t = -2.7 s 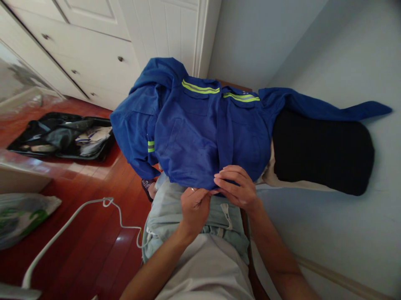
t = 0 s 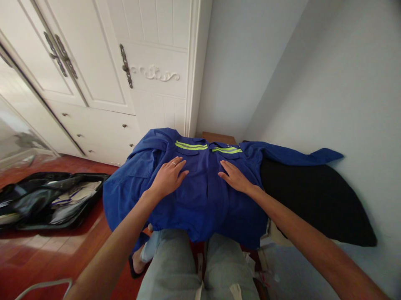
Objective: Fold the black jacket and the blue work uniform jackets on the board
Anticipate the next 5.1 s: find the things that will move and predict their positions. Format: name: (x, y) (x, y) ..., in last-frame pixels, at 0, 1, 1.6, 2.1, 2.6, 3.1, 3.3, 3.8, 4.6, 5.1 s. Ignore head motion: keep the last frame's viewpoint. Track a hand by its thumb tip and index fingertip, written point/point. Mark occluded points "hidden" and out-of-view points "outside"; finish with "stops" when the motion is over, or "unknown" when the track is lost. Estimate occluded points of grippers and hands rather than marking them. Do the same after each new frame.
blue work jacket with reflective stripes: (209, 179) (210, 179) (210, 176) (208, 174) (209, 170) stops
left hand: (188, 171)/(187, 161) (204, 143)/(204, 143) (204, 145)/(204, 141) (195, 138)/(197, 135) (204, 144)/(211, 133) (206, 139)/(206, 138) (205, 138)/(204, 134) (208, 136)/(206, 134) stops
right hand: (218, 173)/(219, 161) (215, 147)/(210, 144) (210, 142)/(208, 142) (205, 143)/(206, 144) (211, 142)/(210, 143) (209, 141)/(209, 140) (210, 138)/(207, 139) (210, 135)/(208, 138) (211, 139)/(209, 141) (210, 140)/(209, 140)

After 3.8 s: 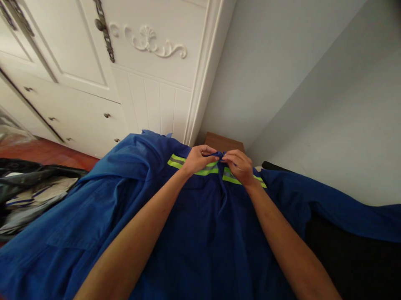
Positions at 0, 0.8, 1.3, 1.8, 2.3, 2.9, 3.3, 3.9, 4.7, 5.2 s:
left hand: (220, 159)/(217, 154) (218, 164)/(217, 159) (217, 162)/(220, 159) (214, 164)/(218, 161) (213, 165)/(219, 165) (207, 154)/(203, 159) (200, 158)/(197, 157) (199, 156)/(196, 152) (206, 161)/(203, 157) (204, 162)/(199, 155)
right hand: (224, 158)/(220, 161) (225, 163)/(221, 165) (223, 165)/(221, 166) (223, 165)/(219, 167) (223, 166)/(219, 169) (225, 158)/(223, 154) (226, 161)/(223, 155) (212, 160)/(211, 152) (215, 154)/(216, 148) (214, 160)/(213, 159)

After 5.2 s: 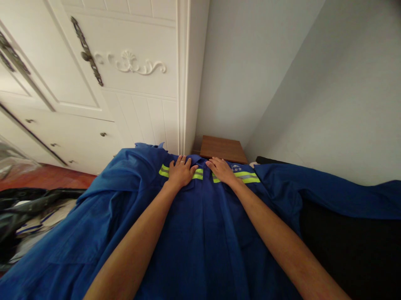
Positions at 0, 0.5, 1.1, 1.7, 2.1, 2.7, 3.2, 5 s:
blue work jacket with reflective stripes: (212, 222) (212, 223) (214, 221) (215, 227) (214, 243) (218, 252) (216, 240) hidden
left hand: (196, 166)/(192, 159) (196, 166)/(190, 161) (216, 194)/(207, 176) (209, 187)/(207, 178) (219, 253)/(213, 223) (183, 281)/(180, 240) (151, 226)/(146, 220) (235, 211)/(228, 191)
right hand: (206, 162)/(207, 161) (210, 157)/(209, 160) (220, 146)/(218, 147) (215, 160)/(212, 152) (205, 226)/(199, 207) (228, 232)/(226, 206) (248, 202)/(246, 191) unknown

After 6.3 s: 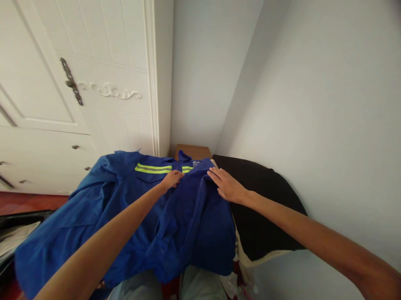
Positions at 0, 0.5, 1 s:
left hand: (184, 172)/(184, 175) (204, 163)/(201, 165) unknown
right hand: (218, 189)/(204, 176) (215, 180)/(208, 173) (237, 183)/(226, 182)

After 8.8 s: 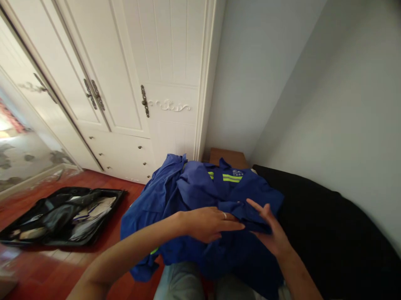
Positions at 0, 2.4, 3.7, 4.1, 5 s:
left hand: (222, 230)/(245, 223) (174, 186)/(173, 188) unknown
right hand: (261, 204)/(245, 199) (193, 161)/(192, 160) (238, 271)/(241, 275) (236, 269)/(235, 269) (242, 259)/(236, 242)

